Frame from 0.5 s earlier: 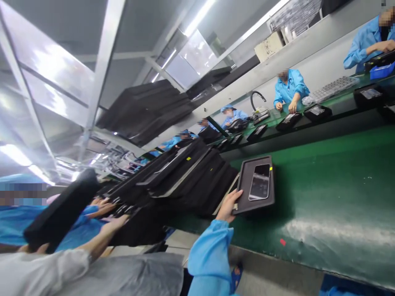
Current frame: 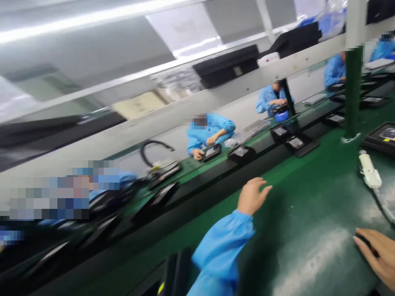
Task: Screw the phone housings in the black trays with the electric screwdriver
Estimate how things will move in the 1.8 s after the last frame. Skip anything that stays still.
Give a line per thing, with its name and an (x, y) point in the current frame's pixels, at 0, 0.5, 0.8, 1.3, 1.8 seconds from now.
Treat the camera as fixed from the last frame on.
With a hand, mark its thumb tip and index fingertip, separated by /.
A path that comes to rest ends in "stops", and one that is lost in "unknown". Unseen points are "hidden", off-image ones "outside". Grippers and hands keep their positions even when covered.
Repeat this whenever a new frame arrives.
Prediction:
black foam tray: (300, 144) (310, 138) (350, 175) (352, 220) (354, 223)
phone housing with yellow tab: (296, 142) (308, 135) (344, 164) (341, 203) (347, 194)
left hand: (270, 188)/(267, 185) (319, 147)/(317, 146) (347, 201)/(351, 198) (381, 280)/(385, 273) (340, 200)/(335, 196)
right hand: (363, 240)/(359, 233) (363, 224)/(355, 224) (383, 224)/(377, 216) (350, 231)/(342, 212) (361, 215)/(351, 203)

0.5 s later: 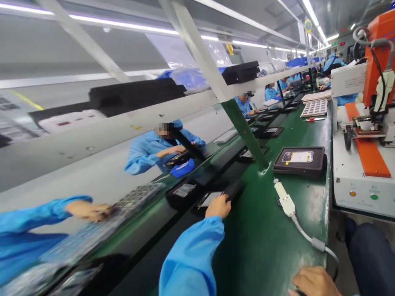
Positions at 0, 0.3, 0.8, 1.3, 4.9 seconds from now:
black foam tray: (216, 200) (263, 235) outside (281, 284) (281, 284)
phone housing with yellow tab: (211, 198) (246, 237) outside outside hidden
left hand: (235, 201)/(234, 201) (276, 264)/(281, 253) outside (262, 283)/(261, 270) outside/(394, 209)
right hand: (294, 293)/(292, 291) (304, 281)/(296, 277) outside/(278, 283) (285, 290)/(275, 274) unknown

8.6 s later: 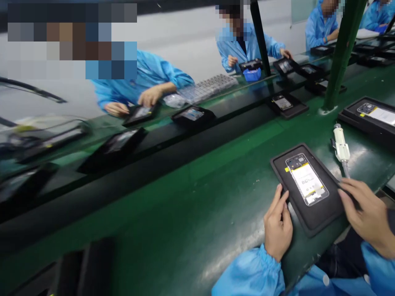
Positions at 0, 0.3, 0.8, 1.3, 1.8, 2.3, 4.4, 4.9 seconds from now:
black foam tray: (309, 188) (309, 188) (309, 188) (306, 194) outside hidden hidden hidden
phone housing with yellow tab: (307, 178) (307, 178) (306, 167) (297, 187) outside hidden hidden hidden
phone housing with yellow tab: (282, 103) (282, 103) (282, 103) (282, 103) (282, 103) (282, 103) (325, 168) (311, 178)
left hand: (283, 205)/(289, 192) (287, 202)/(291, 188) (299, 205)/(287, 184) (287, 208)/(280, 184) outside (140, 180)/(138, 172) unknown
right hand: (350, 194)/(344, 187) (332, 165)/(327, 158) (312, 181)/(309, 173) (334, 194)/(332, 181) unknown

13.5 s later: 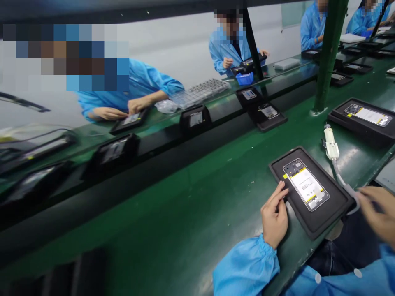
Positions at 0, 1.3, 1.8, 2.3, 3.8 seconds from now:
black foam tray: (310, 191) (270, 211) hidden hidden outside
phone housing with yellow tab: (305, 183) (267, 204) outside hidden outside
left hand: (281, 198)/(290, 191) (237, 223)/(228, 197) unknown

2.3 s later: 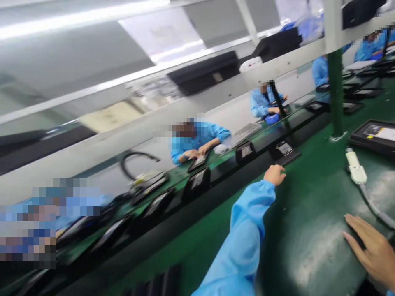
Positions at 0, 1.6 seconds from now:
left hand: (282, 171)/(278, 169) outside
right hand: (345, 237)/(342, 220) outside

